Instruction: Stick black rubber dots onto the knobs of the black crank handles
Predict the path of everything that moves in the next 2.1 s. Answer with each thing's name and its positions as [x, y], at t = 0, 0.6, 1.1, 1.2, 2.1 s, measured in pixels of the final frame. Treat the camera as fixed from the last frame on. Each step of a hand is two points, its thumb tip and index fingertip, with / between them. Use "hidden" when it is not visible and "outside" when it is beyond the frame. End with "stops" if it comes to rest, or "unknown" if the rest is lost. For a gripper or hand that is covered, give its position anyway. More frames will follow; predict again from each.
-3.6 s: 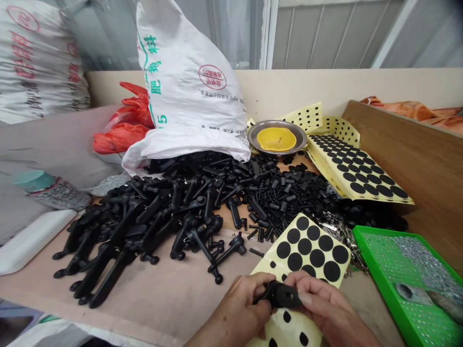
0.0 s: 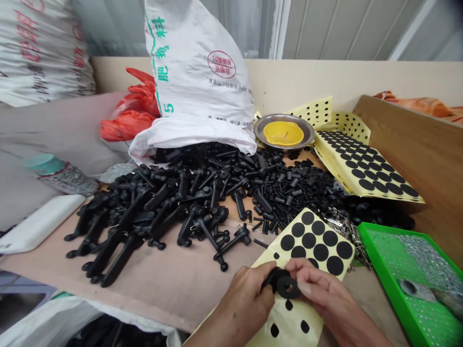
left hand: [269, 289]/[284, 287] [268, 290]/[284, 287] [273, 289]/[284, 289] [276, 287]/[284, 290] [275, 286]/[281, 271]

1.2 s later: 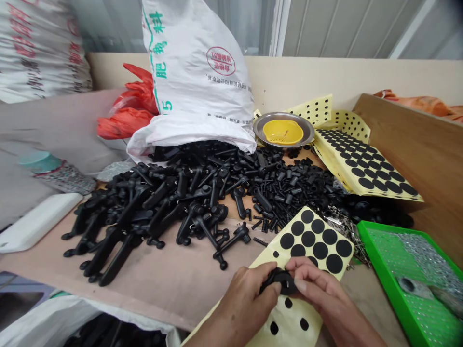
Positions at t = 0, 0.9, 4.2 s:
black crank handle: [275, 280] [276, 279] [281, 296]
black rubber dot: [286, 282] [284, 279] [280, 290]
left hand: [275, 285]/[284, 288] [275, 284]/[281, 269] [284, 303]/[285, 280]
right hand: [296, 279]/[297, 292] [295, 279]/[296, 292] [297, 297]/[298, 307]

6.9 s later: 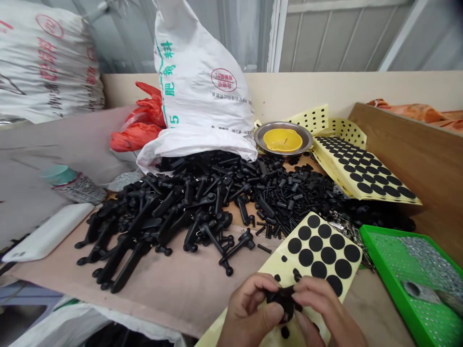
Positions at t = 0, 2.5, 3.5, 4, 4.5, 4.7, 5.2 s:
yellow sheet of black dots: [298, 271] [282, 280] [286, 271] [282, 275] stops
black crank handle: [238, 245] [238, 245] [238, 245] [254, 251] [279, 292] [274, 296] [279, 291]
black rubber dot: [334, 285] [334, 285] hidden hidden [306, 288] [304, 291] [298, 289]
right hand: [301, 312]/[291, 303] [337, 290]/[327, 291] unknown

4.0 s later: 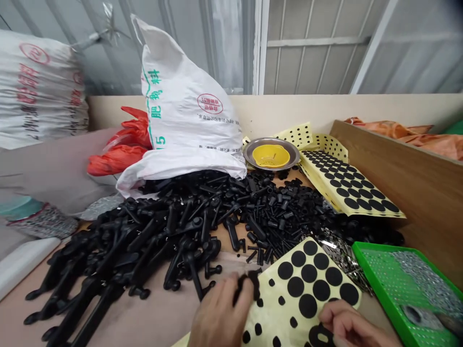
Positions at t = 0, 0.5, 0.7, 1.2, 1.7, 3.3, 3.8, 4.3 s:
yellow sheet of black dots: [279, 307] [279, 307] [279, 307] [279, 307] [279, 307] [279, 307] outside outside
black crank handle: [246, 285] [276, 336] [271, 341] [276, 335] [275, 337] [269, 346] hidden hidden
black rubber dot: hidden [303, 339] [301, 344] [294, 340] [289, 343] outside hidden hidden
left hand: [239, 299]/[251, 284] outside/[275, 334] outside/[273, 328] outside/[281, 317] outside/[284, 322] outside/[289, 342] unknown

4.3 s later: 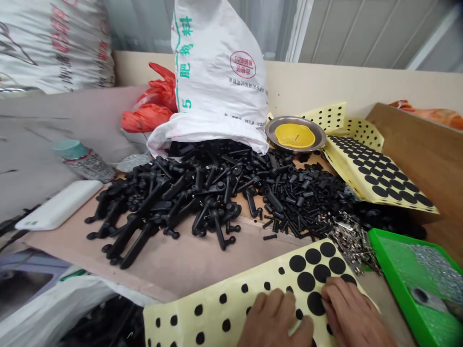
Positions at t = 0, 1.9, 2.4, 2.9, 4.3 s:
yellow sheet of black dots: [266, 304] hidden [319, 282] stops
black crank handle: [218, 227] [223, 225] [278, 277] [276, 279] [285, 282]
black rubber dot: [316, 303] hidden hidden [297, 285] [293, 287]
left hand: [308, 318]/[309, 312] [216, 233]/[218, 209] [266, 289]/[279, 275] [266, 285]/[281, 265] [288, 281]/[292, 276]

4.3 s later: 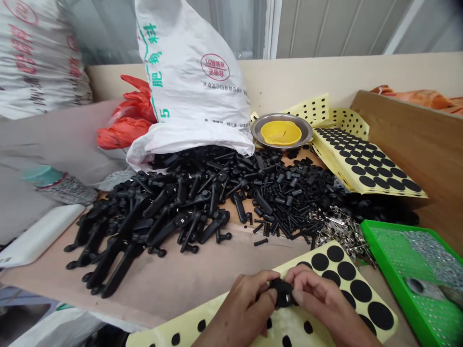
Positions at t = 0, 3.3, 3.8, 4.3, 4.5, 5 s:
yellow sheet of black dots: [293, 304] hidden [262, 283] stops
black crank handle: [240, 208] [259, 212] [266, 245] [276, 292] stops
left hand: [278, 289]/[285, 282] [252, 222]/[256, 211] unknown

